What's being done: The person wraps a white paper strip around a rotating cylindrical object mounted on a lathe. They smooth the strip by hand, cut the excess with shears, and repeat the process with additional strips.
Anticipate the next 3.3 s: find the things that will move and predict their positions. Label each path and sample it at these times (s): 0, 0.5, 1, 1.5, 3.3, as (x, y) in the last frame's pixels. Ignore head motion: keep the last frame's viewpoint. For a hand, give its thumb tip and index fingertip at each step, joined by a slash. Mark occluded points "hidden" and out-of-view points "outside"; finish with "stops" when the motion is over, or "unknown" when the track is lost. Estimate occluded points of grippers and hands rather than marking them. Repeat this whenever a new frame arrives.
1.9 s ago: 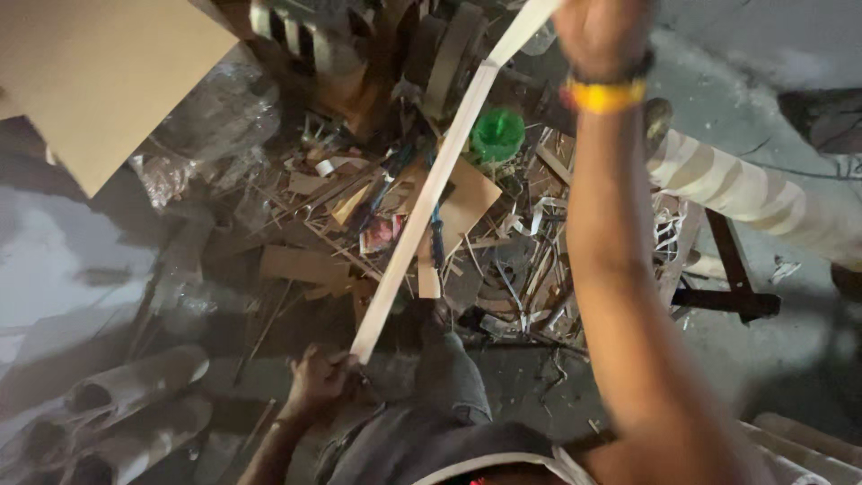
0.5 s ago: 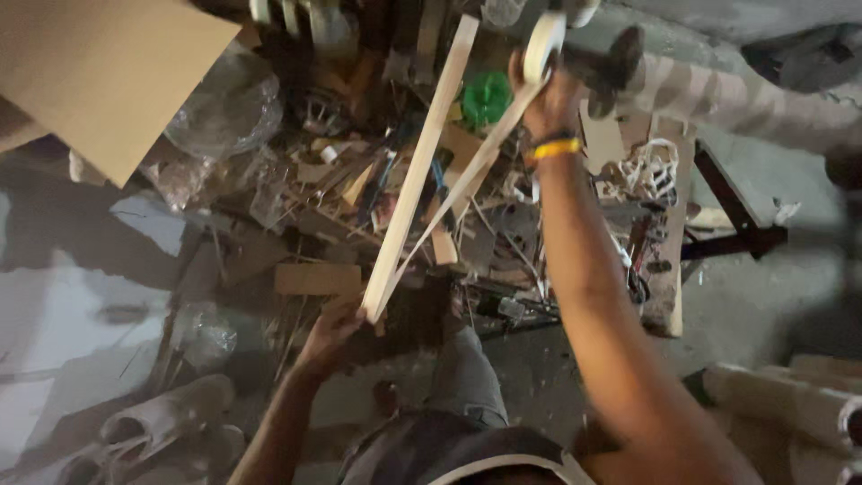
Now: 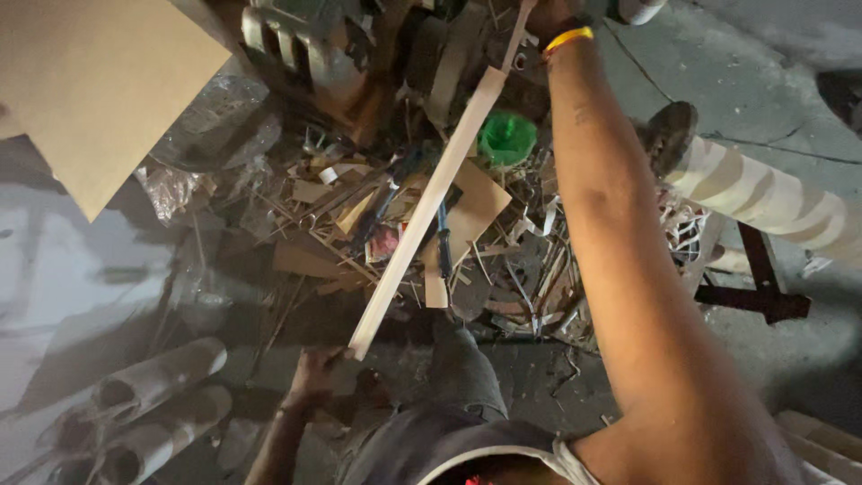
long tape-wrapped strip: (426, 210) (438, 208) (428, 260) (429, 296) (441, 213)
roll of white paper tape: (567, 113) (540, 131) outside (326, 482) hidden
left hand: (351, 351)/(351, 342) (369, 364)/(371, 364) (386, 337)/(390, 351) (405, 372)/(405, 360) (367, 372)/(371, 363)

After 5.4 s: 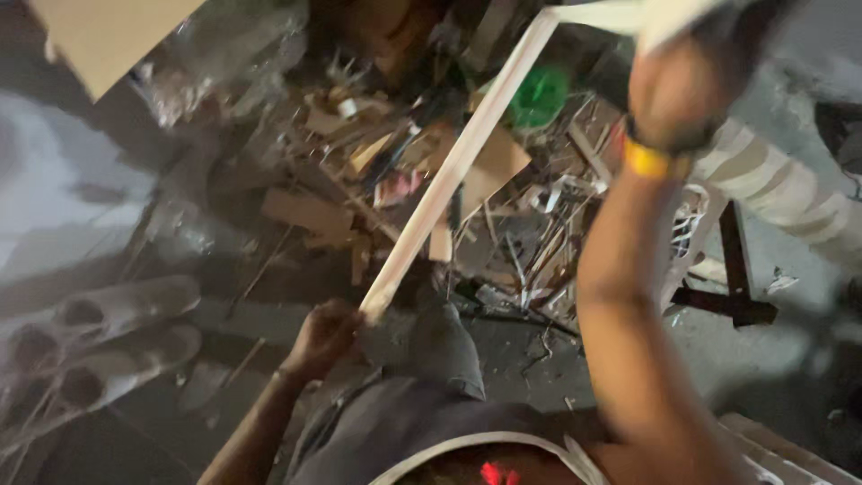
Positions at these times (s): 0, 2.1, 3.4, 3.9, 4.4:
long tape-wrapped strip: (458, 164) (446, 167) (446, 144) (430, 166) (450, 166)
roll of white paper tape: (680, 16) hidden (567, 159) hidden hidden
left hand: (359, 317)/(357, 321) (342, 301)/(348, 298) (340, 293)/(341, 297) (329, 290)/(329, 290) (352, 307)/(356, 305)
right hand: (725, 1)/outside outside (577, 162)/(568, 149) unknown

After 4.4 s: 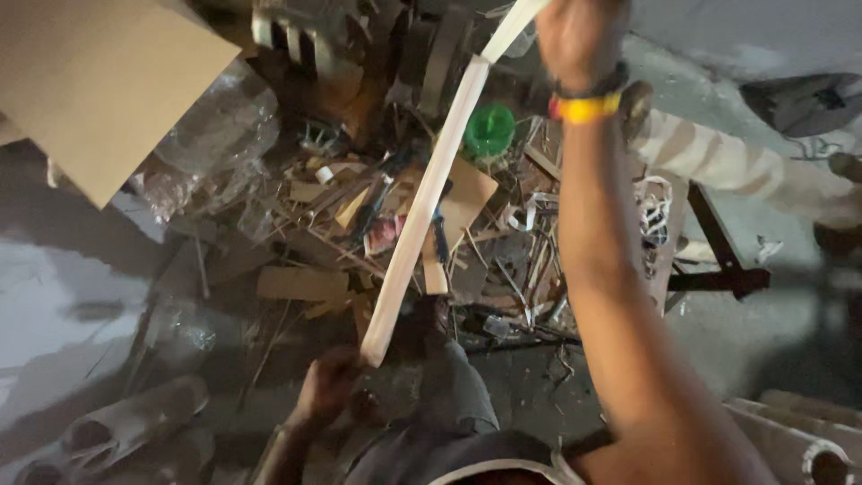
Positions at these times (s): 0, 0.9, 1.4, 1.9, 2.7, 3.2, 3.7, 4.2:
long tape-wrapped strip: (424, 209) (421, 198) (410, 205) (412, 214) (425, 211) (412, 191) (403, 214) (411, 210)
roll of white paper tape: hidden (486, 278) outside (453, 173) outside (508, 218) hidden hidden
left hand: (361, 361)/(364, 358) (352, 314)/(355, 324) (335, 345)/(338, 345) (339, 356)/(345, 358) (379, 317)/(392, 314) (333, 319)/(340, 327) (321, 347)/(331, 345) (339, 350)/(352, 347)
right hand: outside (472, 283)/(478, 269) outside unknown

